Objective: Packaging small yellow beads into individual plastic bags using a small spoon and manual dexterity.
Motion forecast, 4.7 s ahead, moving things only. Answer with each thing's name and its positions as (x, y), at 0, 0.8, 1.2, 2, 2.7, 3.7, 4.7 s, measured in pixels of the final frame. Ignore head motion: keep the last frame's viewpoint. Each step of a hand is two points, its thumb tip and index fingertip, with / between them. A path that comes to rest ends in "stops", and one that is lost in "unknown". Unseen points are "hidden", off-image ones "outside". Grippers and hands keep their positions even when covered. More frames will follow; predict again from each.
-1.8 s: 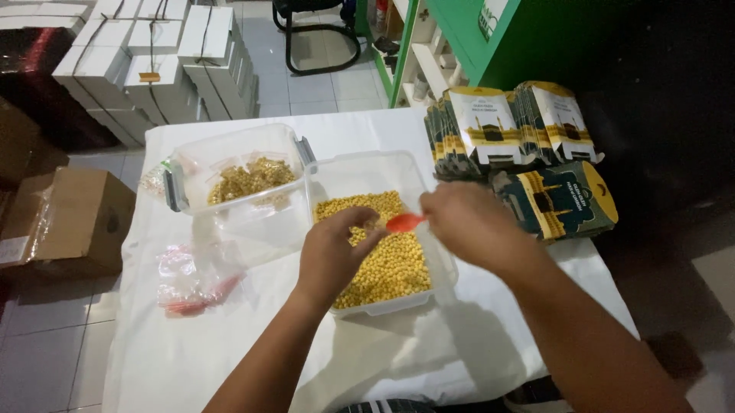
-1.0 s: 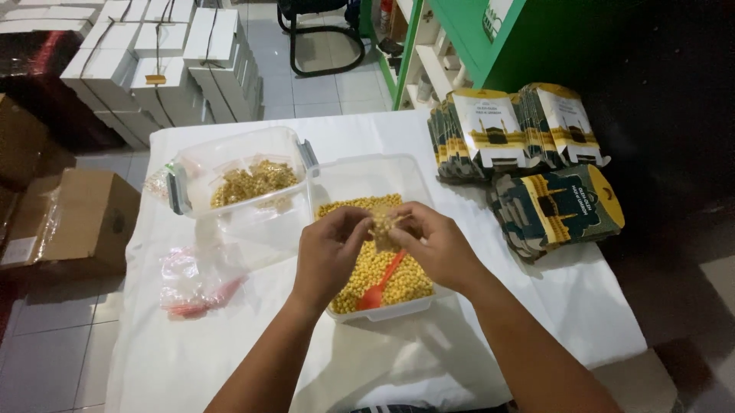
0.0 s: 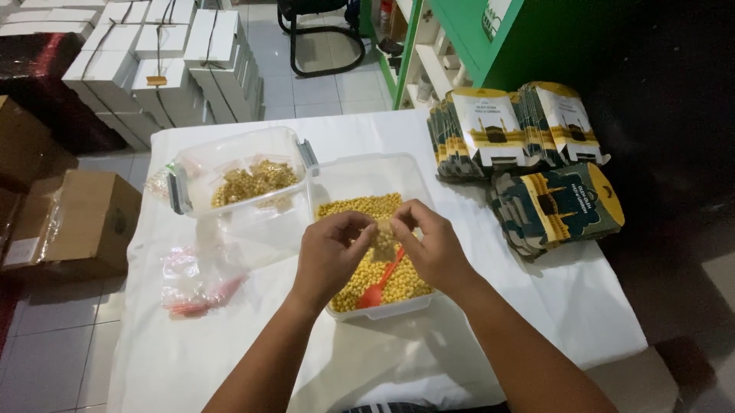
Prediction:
small clear zip bag: hidden hidden hidden hidden (181, 276) (280, 249) (341, 277)
left hand: (373, 227)/(374, 225) (376, 228)/(375, 228) (360, 218)/(361, 220) (216, 183)/(206, 177) (231, 283)/(232, 283) (281, 248)/(273, 237) (341, 285)/(327, 292)
right hand: (395, 218)/(392, 228) (380, 229)/(383, 232) (383, 235)/(386, 232) (360, 267)/(375, 259) (365, 275)/(378, 274) (363, 258)/(366, 254) (355, 280)/(364, 281)

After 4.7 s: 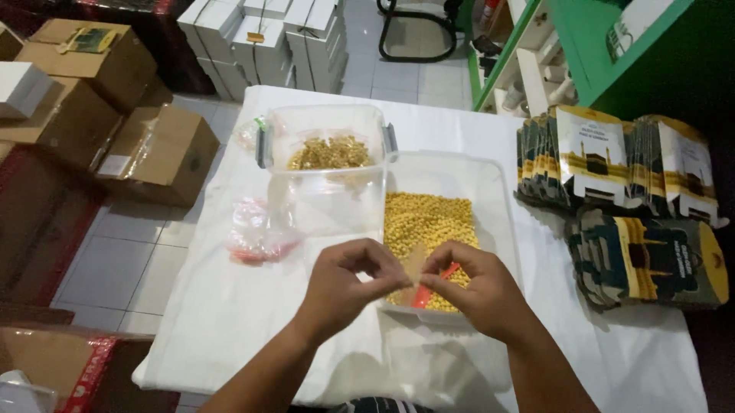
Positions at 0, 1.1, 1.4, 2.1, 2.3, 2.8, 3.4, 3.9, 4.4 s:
small clear zip bag: (411, 270) (438, 247) (449, 248) (471, 242) (471, 239) (473, 241) (461, 241) (455, 247) (457, 255)
left hand: (411, 278)/(395, 281) (317, 209)/(306, 186) (439, 246)/(448, 236) (463, 262)/(461, 256) (458, 254)/(455, 250) (466, 256)/(463, 252) (447, 253)/(445, 253) (452, 267)/(470, 235) (461, 273)/(467, 252)
right hand: (422, 277)/(431, 280) (453, 255)/(459, 251) (457, 248)/(469, 248) (467, 253)/(496, 258) (465, 254)/(492, 259) (460, 257)/(474, 235) (458, 257)/(473, 246) (461, 251)/(458, 255) (458, 250)/(465, 266)

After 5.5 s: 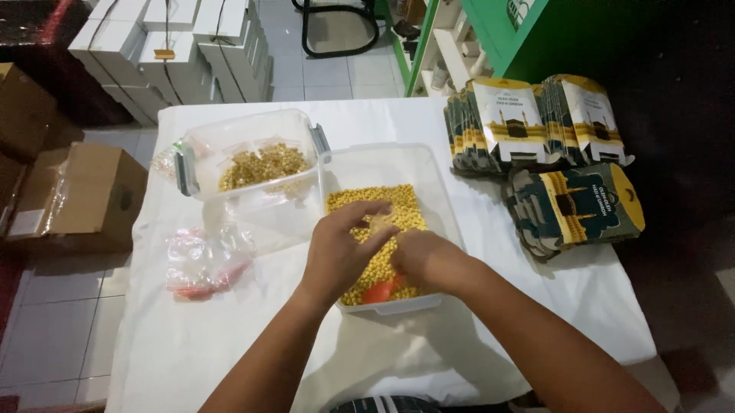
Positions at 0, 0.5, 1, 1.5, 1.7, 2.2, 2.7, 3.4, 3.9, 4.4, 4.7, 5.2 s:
small red plastic spoon: (385, 289) (372, 289) (399, 271) (429, 231) (427, 233) (432, 220) (386, 281) (442, 226) (433, 232) (428, 223) (420, 243) (392, 286)
small clear zip bag: (381, 223) (379, 224) (378, 225) (382, 243) (384, 244) (378, 236) (374, 228) (384, 245) (387, 247) (389, 245) (377, 228) (378, 221)
left hand: (395, 228)/(389, 205) (396, 231)/(386, 207) (395, 230)/(384, 205) (402, 249)/(396, 224) (403, 250)/(399, 229) (394, 235)/(389, 219) (396, 227)/(385, 213) (402, 249)/(398, 228) (404, 256)/(398, 229) (403, 254)/(400, 230) (396, 229)/(389, 208) (393, 226)/(387, 207)
right hand: (407, 279)/(412, 274) (394, 280)/(392, 278) (423, 254)/(413, 253) (452, 220)/(448, 217) (446, 220)/(456, 231) (453, 197)/(477, 224) (401, 278)/(401, 276) (469, 218)/(457, 212) (453, 220)/(463, 234) (460, 217)/(471, 233) (450, 240)/(448, 245) (406, 278)/(411, 279)

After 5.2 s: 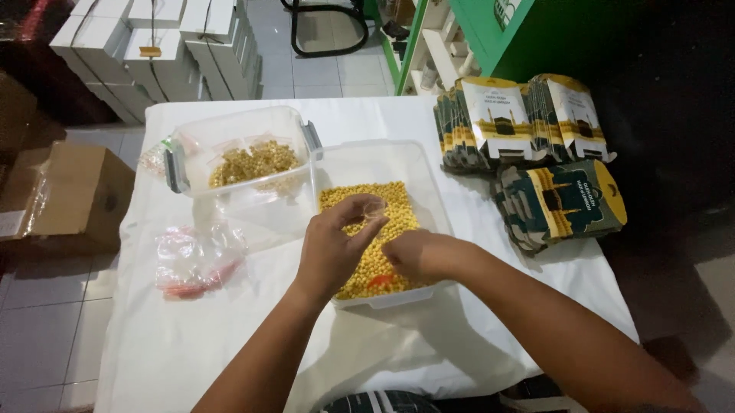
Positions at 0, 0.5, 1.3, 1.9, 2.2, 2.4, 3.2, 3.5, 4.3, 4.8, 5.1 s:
small red plastic spoon: (384, 279) (393, 262) (419, 221) (406, 242) (385, 279) stops
small clear zip bag: (370, 215) (368, 226) (378, 241) (376, 227) (379, 226) (383, 223) (385, 222) (387, 233) (388, 226) (370, 215) (270, 146)
left hand: (384, 219)/(379, 200) (390, 223)/(380, 209) (393, 246)/(391, 225) (381, 217)/(379, 202) (393, 226)/(374, 218) (397, 231)/(377, 215) (374, 216)/(374, 215) (378, 218)/(379, 216) (378, 216)/(378, 217) (355, 202)/(353, 208) (263, 132)/(257, 130)
right hand: (398, 272)/(403, 273) (411, 252)/(414, 254) (440, 205)/(459, 224) (433, 234)/(433, 242) (380, 265)/(394, 237) (382, 239)/(390, 228) (405, 211)/(400, 219) (398, 217)/(396, 222) (388, 217)/(393, 221) (385, 238)/(392, 224) (374, 262)/(391, 256)

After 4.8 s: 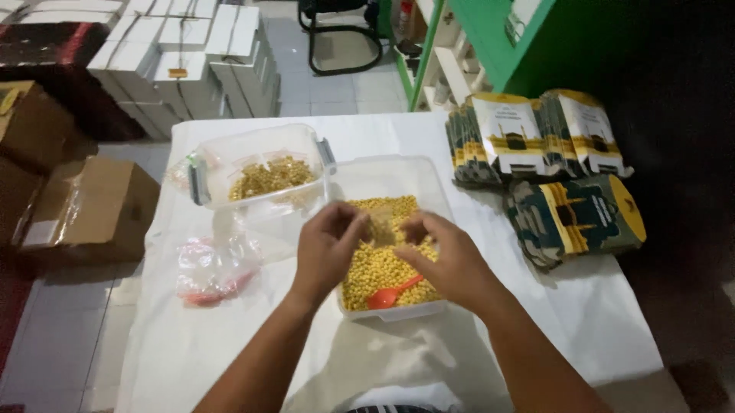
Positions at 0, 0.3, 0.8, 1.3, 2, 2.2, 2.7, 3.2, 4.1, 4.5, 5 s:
small clear zip bag: (380, 227) (287, 161) hidden hidden hidden hidden hidden hidden hidden hidden hidden
small clear zip bag: hidden hidden hidden (226, 281) (395, 215) (397, 220) (405, 226) (403, 226) (403, 247) stops
left hand: (366, 214)/(364, 220) (281, 147)/(275, 145) (250, 250)/(246, 240) (241, 267)/(241, 267) (390, 219)/(372, 203) (389, 222)/(371, 219) (410, 244)/(401, 241) (396, 231)/(396, 235) (410, 267)/(418, 236) stops
right hand: (395, 249)/(402, 236) (385, 273)/(401, 268) (386, 274)/(400, 277) (385, 275)/(398, 280) (417, 225)/(414, 235) (408, 230)/(410, 241) (403, 242)/(408, 249) (405, 237)/(410, 249) (404, 251)/(409, 251) (405, 245)/(416, 247) (406, 242)/(418, 248)

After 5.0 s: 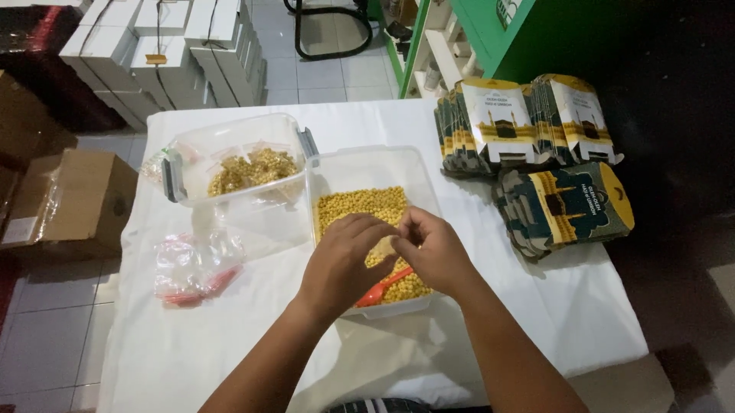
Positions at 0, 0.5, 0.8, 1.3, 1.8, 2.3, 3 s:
small red plastic spoon: (382, 286) (382, 286) (377, 289) (368, 290) (401, 255) (419, 228) (369, 275)
small clear zip bag: (385, 247) (365, 217) (365, 216) (361, 221) (361, 223) (371, 241) (368, 223)
left hand: (394, 259)/(399, 233) (381, 224)/(373, 203) (382, 224)/(372, 203) (382, 232)/(371, 206) (380, 230)/(371, 207) (392, 253)/(388, 221) (384, 231)/(374, 202)
right hand: (390, 238)/(402, 243) (395, 257)/(380, 250) (399, 277)/(401, 280) (387, 284)/(386, 286) (424, 246)/(417, 247) (437, 215)/(449, 230) (385, 265)/(390, 273)

